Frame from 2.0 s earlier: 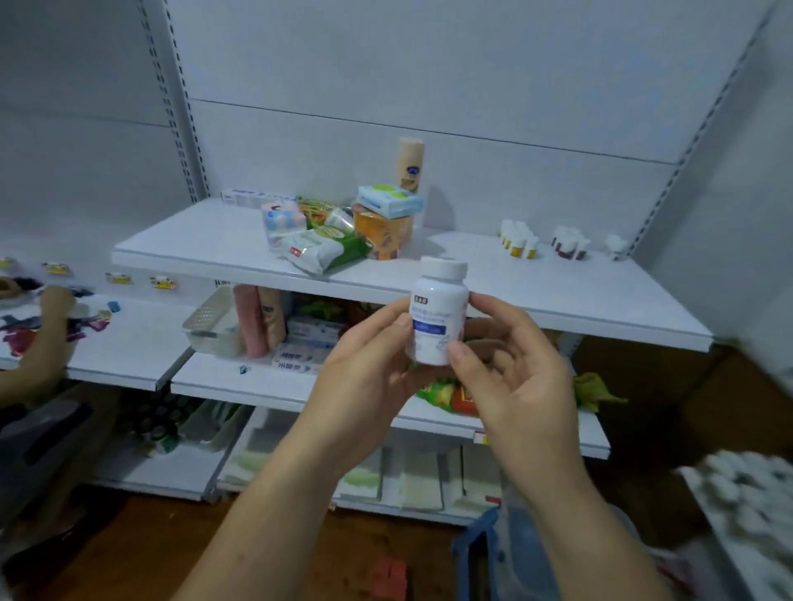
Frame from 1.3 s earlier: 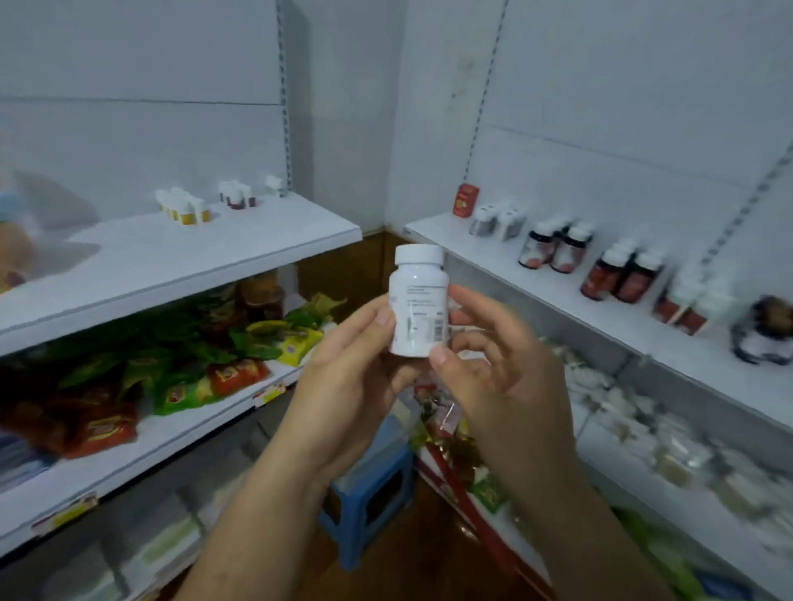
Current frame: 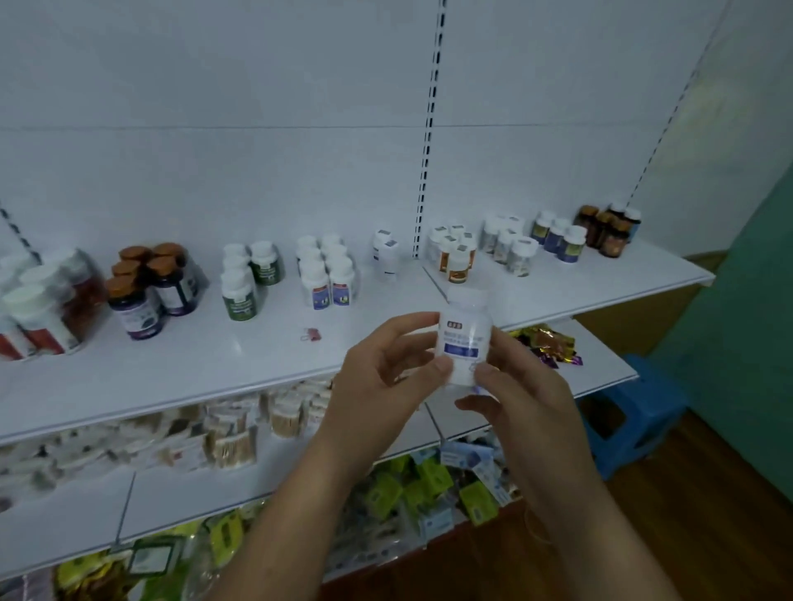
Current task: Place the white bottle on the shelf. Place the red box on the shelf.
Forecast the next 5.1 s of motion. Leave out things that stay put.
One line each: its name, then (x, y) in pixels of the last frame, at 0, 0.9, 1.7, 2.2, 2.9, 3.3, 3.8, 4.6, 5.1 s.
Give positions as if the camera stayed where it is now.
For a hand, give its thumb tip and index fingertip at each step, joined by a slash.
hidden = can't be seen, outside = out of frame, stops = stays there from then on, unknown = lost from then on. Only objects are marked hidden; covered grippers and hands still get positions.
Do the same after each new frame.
white bottle with blue label: (463, 336) (474, 271) (412, 263) (408, 262) (432, 249) hidden hidden hidden hidden
left hand: (437, 361)/(435, 324) (458, 301)/(452, 273) (398, 287)/(397, 264) (400, 289)/(402, 264) (352, 320)/(307, 292) outside unknown
right hand: (478, 364)/(470, 322) (478, 300)/(476, 264) (406, 281)/(400, 273) (403, 282)/(398, 281) (380, 296)/(360, 260) (210, 537)/(140, 484) unknown

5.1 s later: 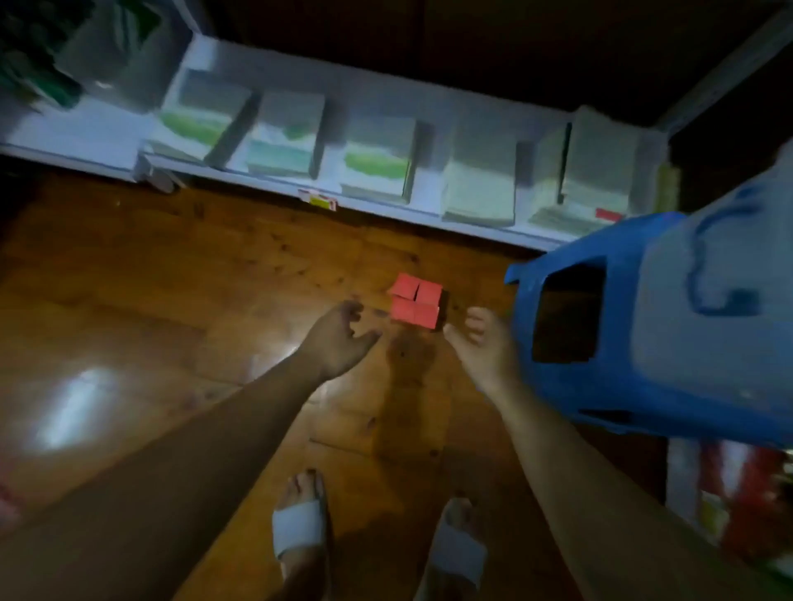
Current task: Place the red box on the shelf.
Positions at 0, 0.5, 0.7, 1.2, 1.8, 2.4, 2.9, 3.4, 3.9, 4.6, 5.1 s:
left hand: (381, 332)/(359, 309) (401, 341)/(409, 327) (387, 329)/(399, 302) unknown
right hand: (443, 328)/(461, 317) (409, 329)/(418, 317) (407, 335)/(417, 307) unknown

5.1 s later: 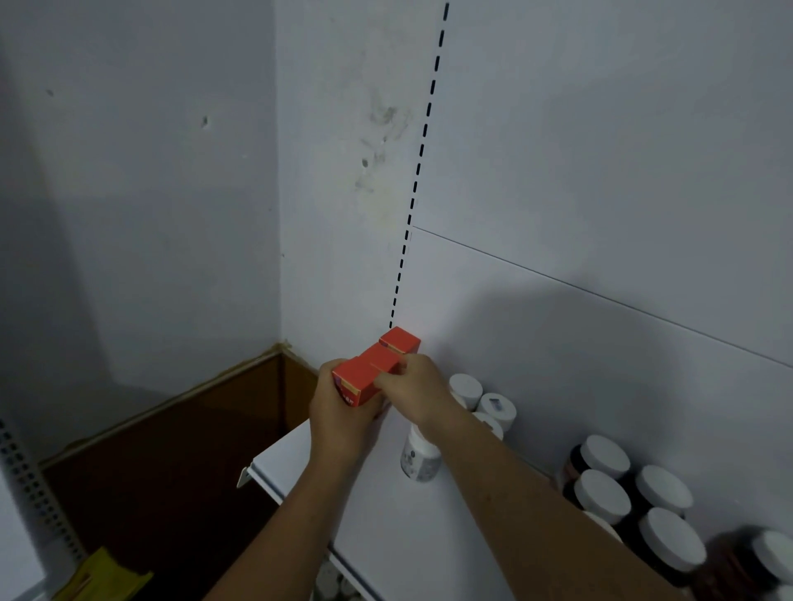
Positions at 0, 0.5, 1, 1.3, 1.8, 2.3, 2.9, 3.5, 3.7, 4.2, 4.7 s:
left hand: (390, 390)/(364, 370) (391, 389)/(365, 366) (405, 393)/(325, 347) (361, 392)/(317, 332) outside unknown
right hand: (377, 379)/(380, 385) (375, 375)/(373, 378) (379, 379)/(382, 365) (360, 396)/(388, 339) outside unknown

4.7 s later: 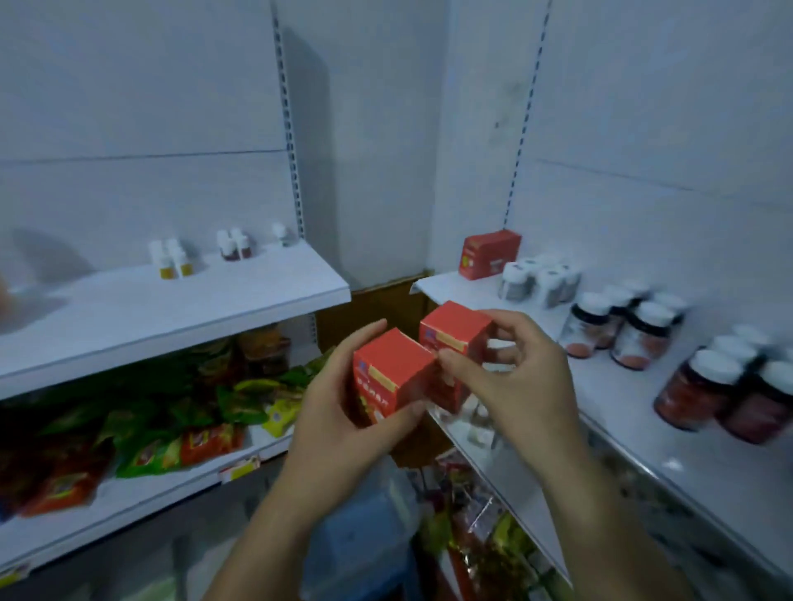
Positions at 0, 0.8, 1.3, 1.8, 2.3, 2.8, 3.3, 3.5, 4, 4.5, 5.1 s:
small red box: (394, 378) (485, 248) (513, 211) (514, 227) (514, 242) (515, 245) (508, 255) (506, 253) (499, 261) stops
small red box: (454, 351) (519, 231) (529, 205) (528, 215) (526, 230) (524, 234) (517, 229) (516, 229) (513, 234) stops
left hand: (423, 410)/(390, 327) (519, 260)/(490, 228) (524, 218)/(515, 193) (526, 233)/(509, 215) (523, 252)/(507, 237) (519, 244)/(513, 227) (522, 256)/(522, 231) (513, 262)/(517, 221) (485, 260)/(475, 220) (483, 261)/(481, 232) (495, 261)/(491, 226)
right hand: (440, 356)/(468, 317) (514, 234)/(527, 219) (524, 199)/(537, 197) (523, 216)/(526, 215) (517, 228)/(522, 241) (516, 238)/(520, 243) (511, 238)/(517, 247) (505, 246)/(516, 244) (497, 251)/(507, 248) (496, 255)/(509, 242) (502, 262)/(508, 242)

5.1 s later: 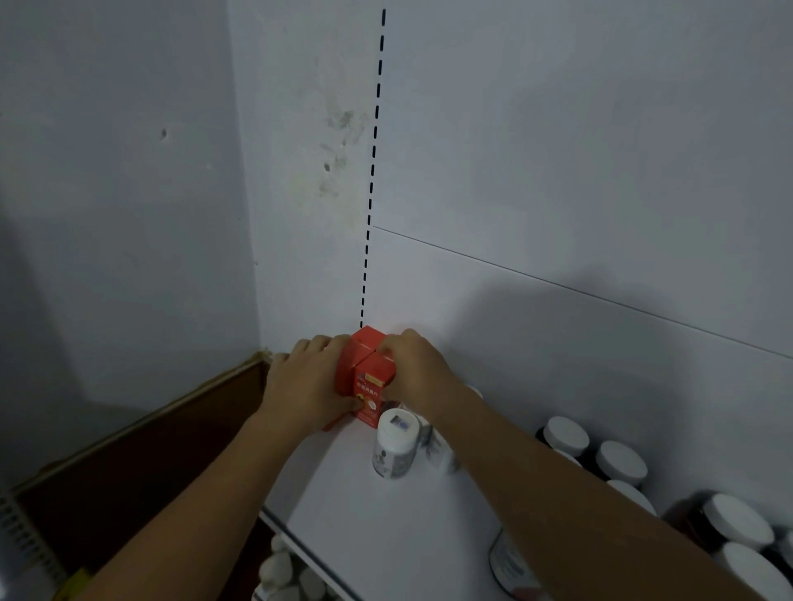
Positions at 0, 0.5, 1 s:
small red box: (387, 354) (393, 357) (402, 366)
left hand: (366, 399)/(350, 334) (375, 390)/(366, 334) (382, 438)/(371, 395)
right hand: (377, 394)/(380, 354) (386, 388)/(396, 356) (473, 358)/(472, 330)

